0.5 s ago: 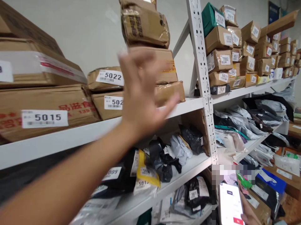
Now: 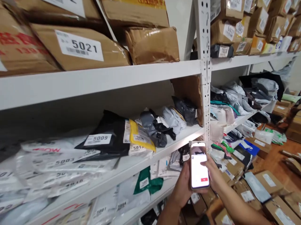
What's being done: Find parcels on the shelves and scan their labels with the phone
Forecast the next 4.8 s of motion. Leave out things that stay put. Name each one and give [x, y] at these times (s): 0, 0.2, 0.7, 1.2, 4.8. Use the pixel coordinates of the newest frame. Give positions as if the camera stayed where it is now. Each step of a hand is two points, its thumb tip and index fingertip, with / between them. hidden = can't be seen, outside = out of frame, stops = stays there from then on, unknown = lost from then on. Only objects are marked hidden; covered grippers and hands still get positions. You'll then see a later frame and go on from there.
smartphone: [199, 166] [195, 168] [193, 173] [193, 172] [140, 172]
bright yellow mailer 5014: [141, 136] [141, 136] [141, 136] [141, 136] [144, 129]
left hand: [188, 161]/[198, 156] [183, 167]/[191, 158] [181, 172]/[192, 163] [191, 178]/[187, 162] [143, 121]/[140, 121]
right hand: [200, 163]/[200, 154] [196, 166]/[196, 156] [200, 174]/[193, 160] [200, 183]/[193, 160] [137, 178]/[131, 166]

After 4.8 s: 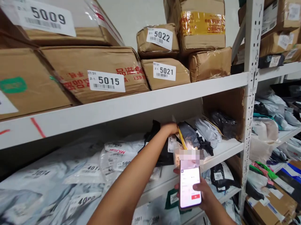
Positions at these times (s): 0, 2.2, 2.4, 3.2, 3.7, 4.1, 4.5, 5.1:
smartphone: [190, 182] [185, 172] [183, 171] [153, 193] [140, 195] [207, 186] [230, 198] [236, 195]
bright yellow mailer 5014: [182, 137] hidden [184, 145] [186, 149] [186, 149] [187, 149] [182, 149] [189, 145]
white mailer 5013: [178, 153] hidden [169, 155] [179, 160] stops
right hand: [191, 189]/[180, 174] [177, 187]/[179, 172] [177, 186]/[179, 168] [141, 210]/[146, 188] outside/[136, 180] [202, 207]/[199, 180] [232, 180]/[228, 179] [240, 190]/[229, 182]

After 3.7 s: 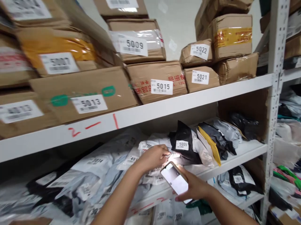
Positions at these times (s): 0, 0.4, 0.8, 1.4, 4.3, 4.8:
smartphone: [176, 181] [236, 179] [257, 195] [264, 193] [245, 132] [249, 131]
bright yellow mailer 5014: [210, 144] [213, 145] [207, 146] [215, 140] stops
blue-gray plastic parcel: [214, 134] [214, 134] [214, 134] [220, 130] [227, 118] [227, 118]
small black plastic parcel: hidden hidden [222, 143] [222, 143] hidden [223, 125]
pale gray plastic parcel 5021: [230, 132] [230, 132] [230, 132] [230, 132] hidden [224, 128]
left hand: [162, 158]/[167, 162] [205, 144]/[213, 136] [200, 149]/[203, 149] [216, 144]/[218, 141] unknown
right hand: [174, 211]/[171, 169] [236, 195]/[227, 174] [259, 177]/[253, 178] [269, 187]/[254, 180] [250, 134]/[238, 125] [251, 141]/[244, 125]

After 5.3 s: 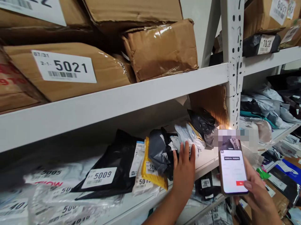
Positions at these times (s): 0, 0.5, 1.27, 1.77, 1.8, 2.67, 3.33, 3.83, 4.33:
smartphone: [232, 165] [237, 181] [207, 160] [220, 166] [221, 166] [221, 165] [222, 165] [221, 161] [224, 164]
small black plastic parcel: [170, 150] [170, 150] [170, 150] [170, 150] [170, 150] [170, 150] [167, 144] [170, 154] [171, 150]
pale gray plastic parcel 5021: [186, 137] [193, 142] [185, 130] [186, 136] [186, 136] [185, 134] [187, 140] [184, 134] [187, 140]
left hand: [186, 161]/[193, 147] [191, 139]/[192, 136] [193, 146]/[196, 145] [201, 147]/[202, 145] [201, 147]/[202, 144] [194, 147]/[196, 141] [172, 157]/[169, 157] [199, 142]/[202, 141] [180, 169]/[173, 160]
right hand: [240, 183]/[233, 152] [248, 198]/[238, 162] [210, 172]/[208, 151] unknown

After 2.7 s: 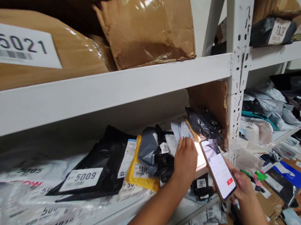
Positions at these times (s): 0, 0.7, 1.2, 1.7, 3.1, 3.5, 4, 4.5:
smartphone: [218, 169] [219, 168] [218, 165] [221, 169] [213, 162] [221, 155] [254, 155] [251, 159]
small black plastic parcel: [164, 156] [160, 144] [164, 155] [164, 151] [163, 156] stops
pale gray plastic parcel 5021: [181, 134] [183, 140] [180, 133] [183, 141] hidden hidden [179, 129] [179, 130]
left hand: [190, 148]/[193, 141] [166, 158]/[163, 157] [196, 143]/[199, 142] [173, 172]/[166, 162] unknown
right hand: [230, 175]/[215, 154] [230, 174]/[213, 151] [228, 170]/[212, 150] [231, 172]/[215, 153] [220, 158]/[205, 148] [227, 147]/[211, 139] [272, 144]/[236, 139] [268, 154]/[238, 139]

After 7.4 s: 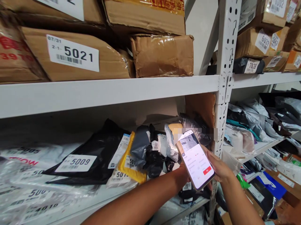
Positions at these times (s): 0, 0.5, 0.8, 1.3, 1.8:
smartphone: [195, 160] [199, 161] [200, 158] [201, 158] [204, 161]
pale gray plastic parcel 5021: [169, 141] [169, 138] [171, 138] [172, 136] [180, 135]
left hand: [203, 165]/[206, 166] [188, 148]/[190, 139] [189, 151]/[189, 141] [186, 152]/[188, 143] [187, 142]/[187, 144]
right hand: [203, 154]/[192, 143] [201, 166]/[198, 147] [203, 158]/[197, 151] [202, 172]/[200, 149] [205, 183]/[206, 149]

